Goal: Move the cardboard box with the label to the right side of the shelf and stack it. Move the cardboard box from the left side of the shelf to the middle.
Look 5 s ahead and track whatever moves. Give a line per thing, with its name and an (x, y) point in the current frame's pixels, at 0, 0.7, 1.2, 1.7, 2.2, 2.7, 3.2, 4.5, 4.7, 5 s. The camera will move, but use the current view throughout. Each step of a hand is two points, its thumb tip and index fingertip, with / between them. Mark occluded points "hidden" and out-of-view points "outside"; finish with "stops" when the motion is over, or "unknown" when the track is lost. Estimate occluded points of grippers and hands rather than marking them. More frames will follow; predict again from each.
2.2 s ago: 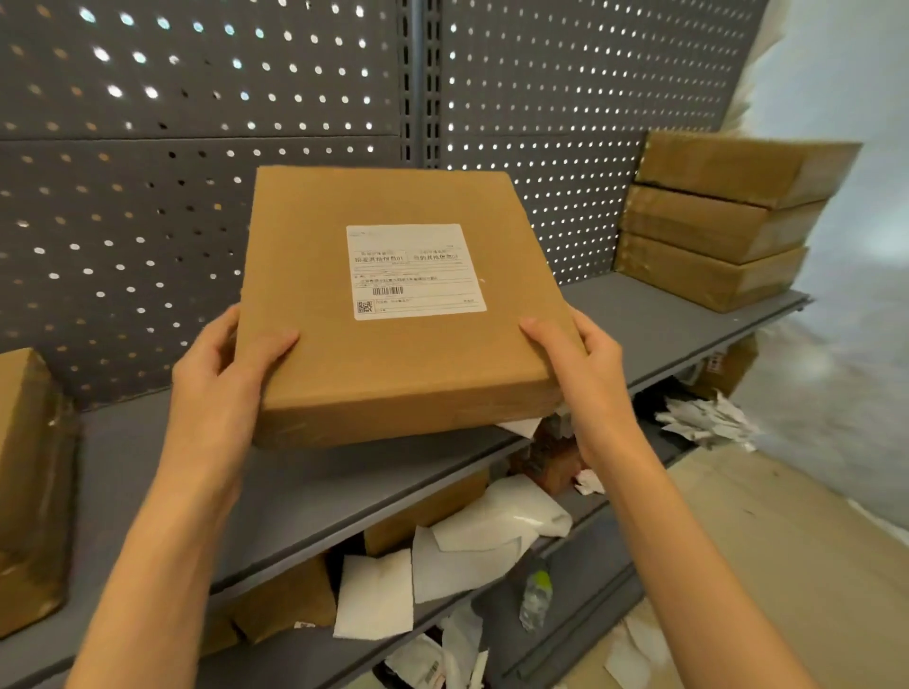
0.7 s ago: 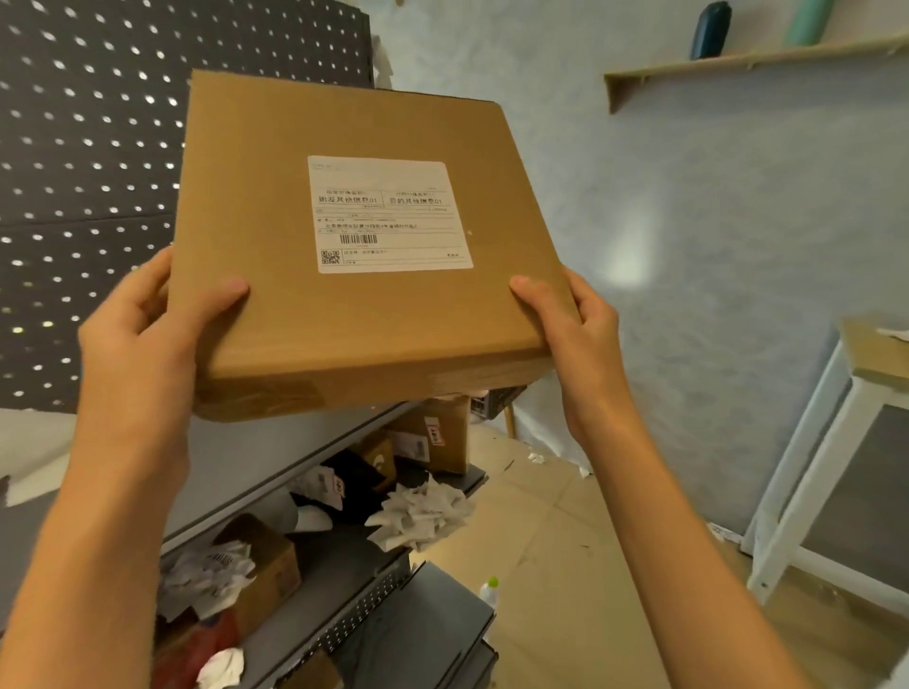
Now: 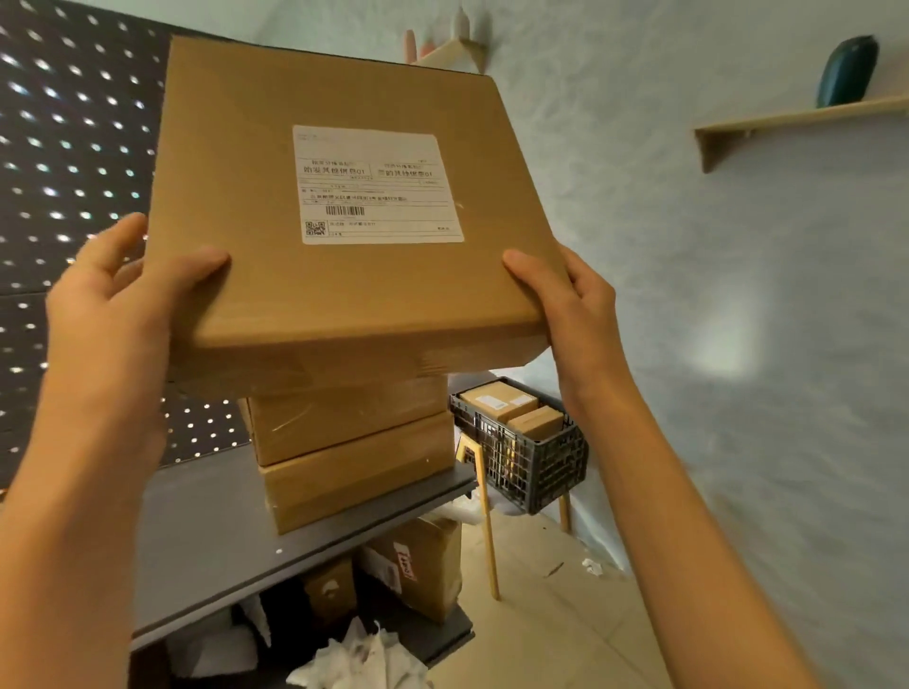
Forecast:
brown cardboard box with shipping label: (348, 220) (308, 213) (277, 243) (280, 280) (272, 284) (278, 279) (273, 255) (273, 255) hidden hidden
left hand: (214, 236)/(196, 203) (304, 173)/(322, 174) (288, 173)/(255, 179) (272, 180)/(260, 201) (249, 191)/(255, 217) (253, 188)/(258, 219) (267, 203)/(202, 175) unknown
right hand: (505, 251)/(505, 233) (512, 179)/(495, 173) (444, 191)/(435, 193) (428, 206)/(419, 208) (421, 204)/(412, 213) (425, 203)/(413, 214) (424, 208)/(440, 177) outside unknown

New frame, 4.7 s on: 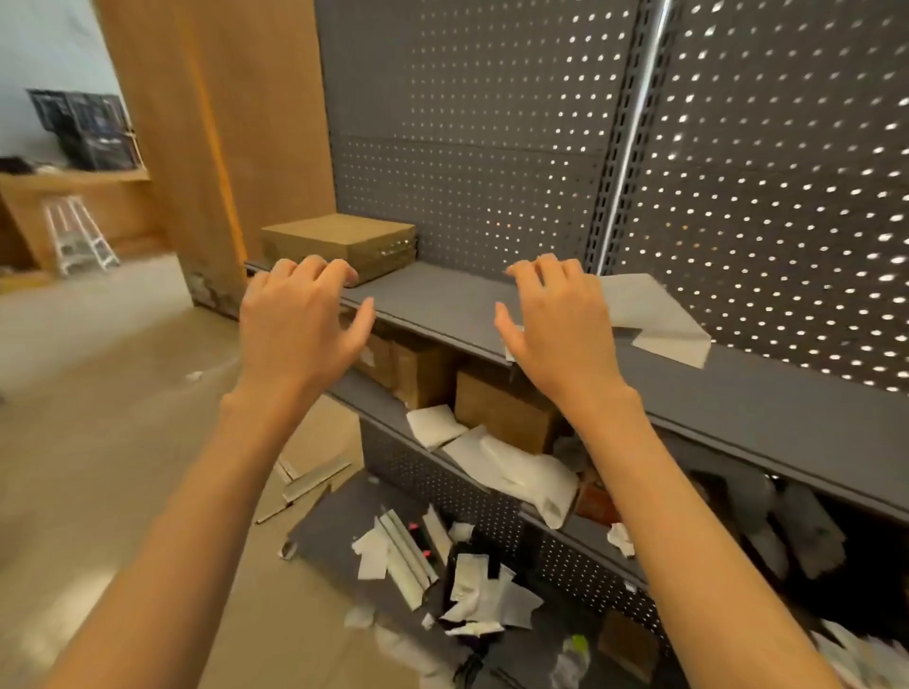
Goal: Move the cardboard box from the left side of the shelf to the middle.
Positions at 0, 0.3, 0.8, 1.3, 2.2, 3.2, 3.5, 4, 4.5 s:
brown cardboard box: (341, 244) (341, 244) (341, 244) (341, 244) (335, 250) (417, 240) (428, 262) stops
left hand: (367, 297)/(345, 284) (261, 275)/(244, 270) (251, 223)/(236, 216) (270, 209)/(264, 205) (289, 222)/(297, 225) (370, 219)/(375, 213) (385, 241)/(390, 236) (396, 246)/(398, 243) (404, 241)/(406, 224)
right hand: (506, 308)/(523, 282) (382, 292)/(393, 274) (327, 227)/(337, 219) (321, 218)/(330, 215) (343, 231)/(370, 244) (454, 235)/(481, 240) (466, 262)/(493, 267) (477, 268)/(494, 272) (498, 271)/(509, 268)

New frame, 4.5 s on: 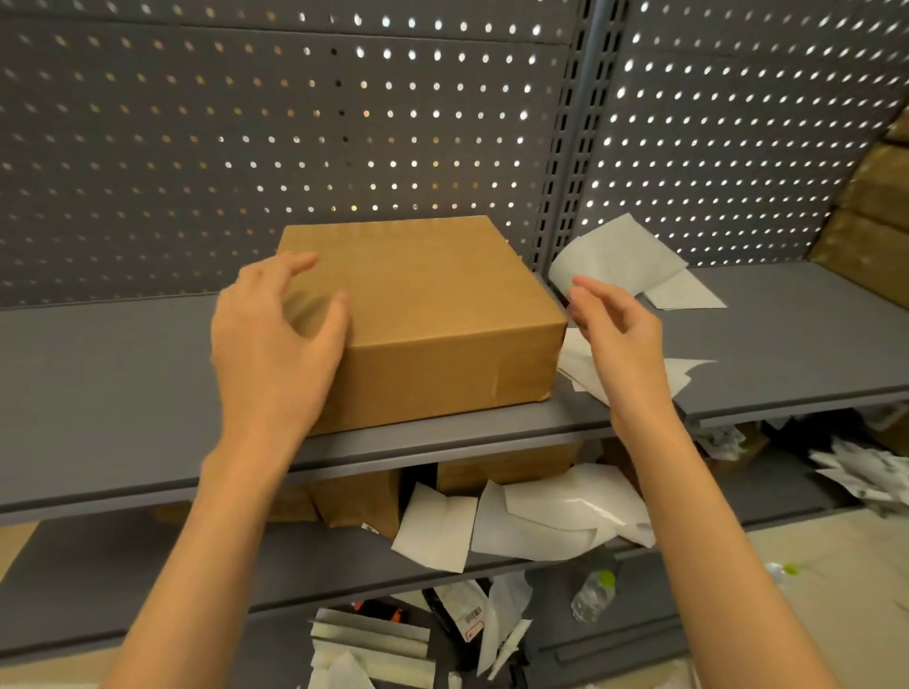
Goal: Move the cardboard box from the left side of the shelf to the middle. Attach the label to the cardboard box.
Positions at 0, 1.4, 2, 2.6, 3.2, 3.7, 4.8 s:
white printed shipping label: hidden (666, 331) (688, 275) (682, 272) (668, 277) (657, 275) (632, 278)
white strip of label backing paper: (632, 287) (714, 276) (725, 311) (730, 308) (717, 319) (714, 318) (688, 322)
left hand: (340, 291)/(315, 246) (636, 318)/(629, 303) (636, 247)/(632, 239) (639, 240)/(631, 241) (632, 234)/(636, 237) (623, 221)/(628, 226) (599, 221)/(605, 227)
right hand: (575, 288)/(571, 273) (669, 317)/(666, 310) (693, 253)/(695, 229) (680, 248)/(700, 223) (677, 247)/(692, 224) (700, 223)/(678, 223) (680, 245)/(673, 257)

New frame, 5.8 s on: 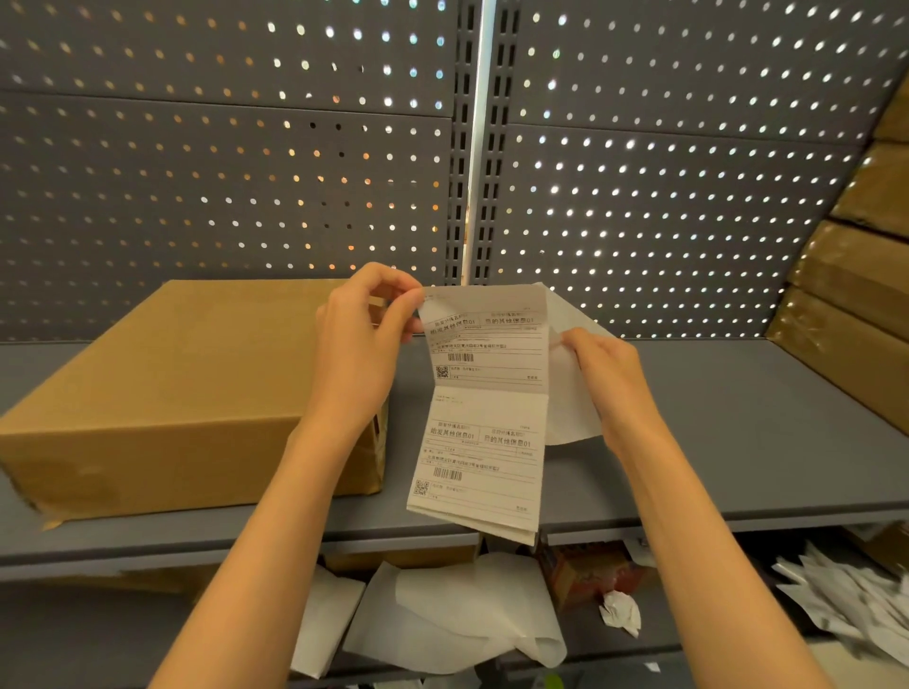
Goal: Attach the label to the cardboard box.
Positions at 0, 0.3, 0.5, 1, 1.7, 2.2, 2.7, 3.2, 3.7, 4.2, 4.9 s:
white printed shipping label: (489, 338) (484, 328) (481, 316) (456, 294) (430, 322) (425, 316) (432, 342) (344, 327) (228, 287) (246, 315) (251, 332)
white strip of label backing paper: (497, 419) (497, 411) (498, 404) (504, 397) stops
left hand: (418, 287)/(422, 295) (410, 279)/(415, 284) (403, 268)/(407, 273) (380, 249)/(386, 255) (370, 256)/(374, 257) (360, 260)/(359, 248) (359, 298)/(355, 269) (267, 284)/(243, 255) (168, 235)/(158, 217) (195, 272)/(177, 256) (203, 295)/(189, 289)
right hand: (561, 336)/(555, 372) (562, 338)/(557, 353) (567, 340)/(565, 355) (573, 353)/(572, 366) (574, 329)/(546, 322) (496, 294)/(475, 287) (487, 316)/(481, 317) (390, 284)/(384, 283) (285, 253)/(280, 254) (293, 286)/(320, 261) (305, 308)/(307, 319)

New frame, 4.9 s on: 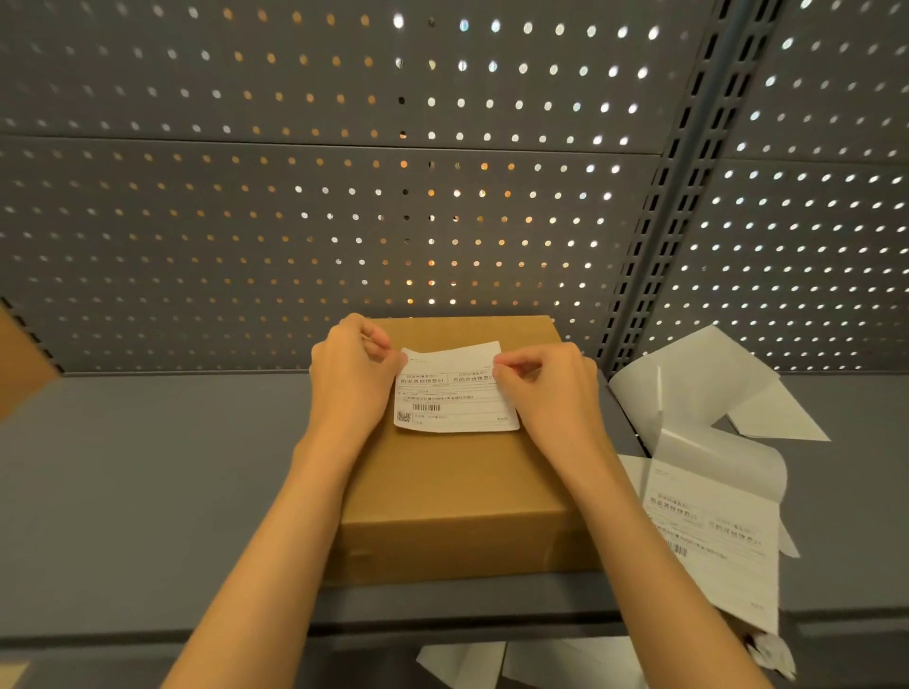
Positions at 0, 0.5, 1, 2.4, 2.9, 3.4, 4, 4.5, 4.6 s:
left hand: (399, 348)/(387, 343) (399, 351)/(386, 345) (397, 353)/(387, 345) (444, 363)/(453, 356) (423, 377)/(424, 343) (430, 381)/(426, 339) (396, 417)/(400, 368) (449, 442)/(458, 385) (448, 446)/(457, 388)
right hand: (511, 367)/(506, 375) (507, 365)/(502, 375) (509, 363)/(495, 370) (461, 353)/(447, 354) (472, 373)/(477, 345) (478, 373)/(476, 350) (506, 409)/(507, 372) (453, 443)/(449, 395) (451, 448)/(450, 397)

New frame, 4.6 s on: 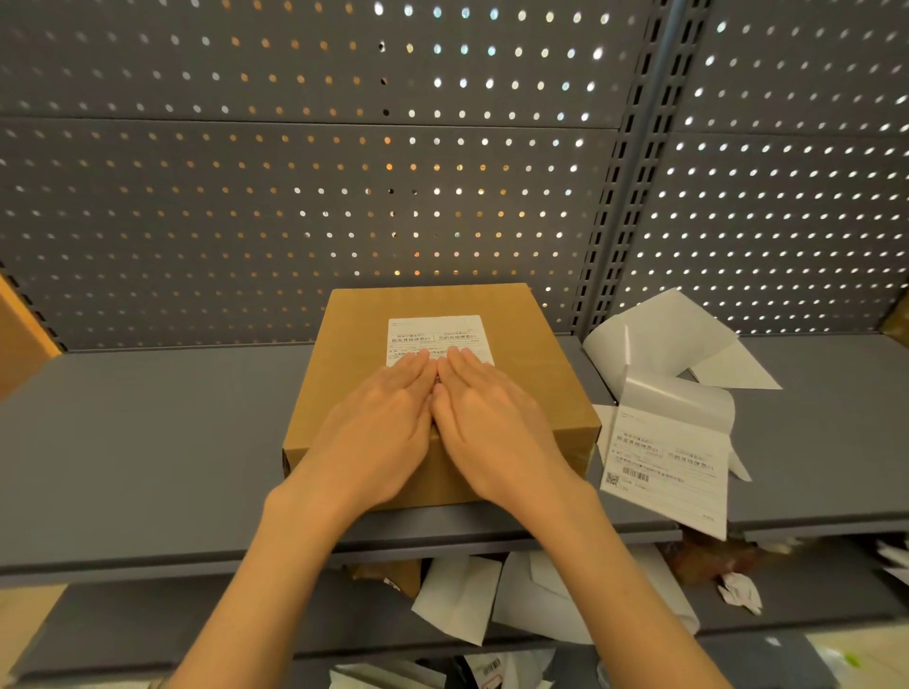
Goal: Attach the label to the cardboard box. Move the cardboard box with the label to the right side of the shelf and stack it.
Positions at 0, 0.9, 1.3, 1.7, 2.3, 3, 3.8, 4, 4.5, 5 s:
brown cardboard box: (438, 392) (438, 392) (435, 397) (435, 392) (482, 328) outside outside hidden outside outside
white printed shipping label: (438, 341) (438, 349) (438, 348) (438, 344) (492, 285) outside hidden hidden hidden outside
left hand: (432, 383)/(440, 336) (403, 388)/(385, 348) (337, 369)/(316, 366) (335, 365)/(332, 359) (345, 314)/(331, 277) (720, 346)/(686, 287) outside outside outside outside
right hand: (435, 383)/(434, 345) (492, 378)/(495, 342) (520, 362)/(558, 344) (519, 366)/(550, 339) (609, 351)/(644, 303) outside unknown

